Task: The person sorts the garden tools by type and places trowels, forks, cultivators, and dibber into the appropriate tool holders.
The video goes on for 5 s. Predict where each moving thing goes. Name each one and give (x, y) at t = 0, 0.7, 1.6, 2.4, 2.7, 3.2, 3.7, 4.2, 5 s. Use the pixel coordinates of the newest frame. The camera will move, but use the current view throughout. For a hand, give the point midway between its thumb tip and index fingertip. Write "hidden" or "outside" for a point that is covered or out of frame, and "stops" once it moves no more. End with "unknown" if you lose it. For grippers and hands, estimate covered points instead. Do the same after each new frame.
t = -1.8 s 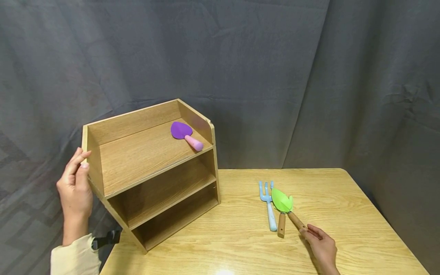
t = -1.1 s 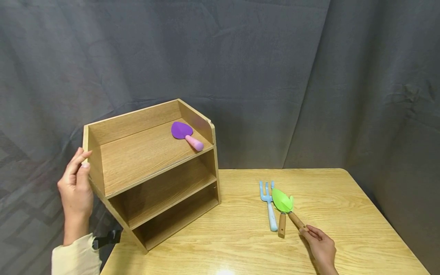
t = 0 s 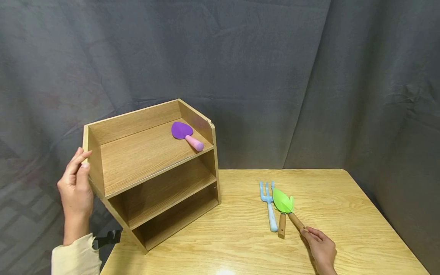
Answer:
green trowel with wooden handle: (289, 212) (289, 212) (289, 211) (287, 206) (285, 202) (282, 198) (281, 192) (280, 190) (277, 186)
right hand: (309, 232) (309, 232) (309, 231) (308, 226) (307, 225) (306, 221) (306, 217) (306, 215) (304, 212)

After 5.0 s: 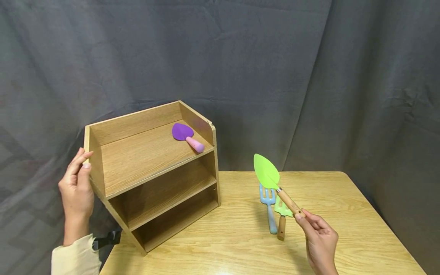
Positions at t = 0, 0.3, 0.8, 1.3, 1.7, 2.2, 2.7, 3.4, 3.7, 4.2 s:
green trowel with wooden handle: (277, 188) (276, 186) (271, 183) (268, 180) (262, 177) (253, 174) (235, 173) (219, 172) (215, 169) (206, 166)
right hand: (304, 214) (303, 213) (300, 211) (296, 209) (290, 207) (281, 204) (265, 201) (249, 198) (243, 196) (235, 192)

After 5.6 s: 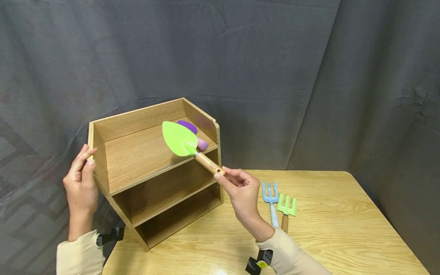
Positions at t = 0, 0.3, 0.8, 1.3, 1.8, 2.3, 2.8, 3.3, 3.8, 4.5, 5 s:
green trowel with wooden handle: (194, 153) (189, 151) (180, 148) (176, 149) (170, 150) (161, 149) stops
right hand: (221, 174) (215, 173) (205, 171) (198, 171) (189, 170) (178, 168) (177, 165) (173, 161) (171, 161) (165, 161) (166, 163)

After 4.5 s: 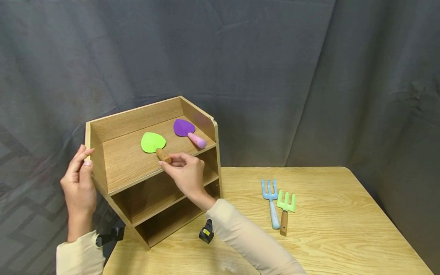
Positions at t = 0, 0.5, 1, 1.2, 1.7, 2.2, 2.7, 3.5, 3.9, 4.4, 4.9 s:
right hand: (164, 160) (165, 162) (174, 161) (178, 163) (196, 175) (216, 176) (237, 183) (264, 188) (272, 188) (282, 190) (289, 191)

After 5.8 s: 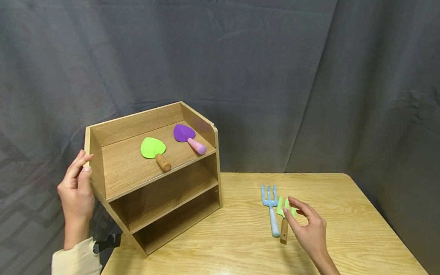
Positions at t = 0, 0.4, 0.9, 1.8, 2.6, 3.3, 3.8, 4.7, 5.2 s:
right hand: (291, 207) (292, 209) (295, 212) (293, 218) (287, 221) (281, 223) (278, 226) (275, 229) (274, 228)

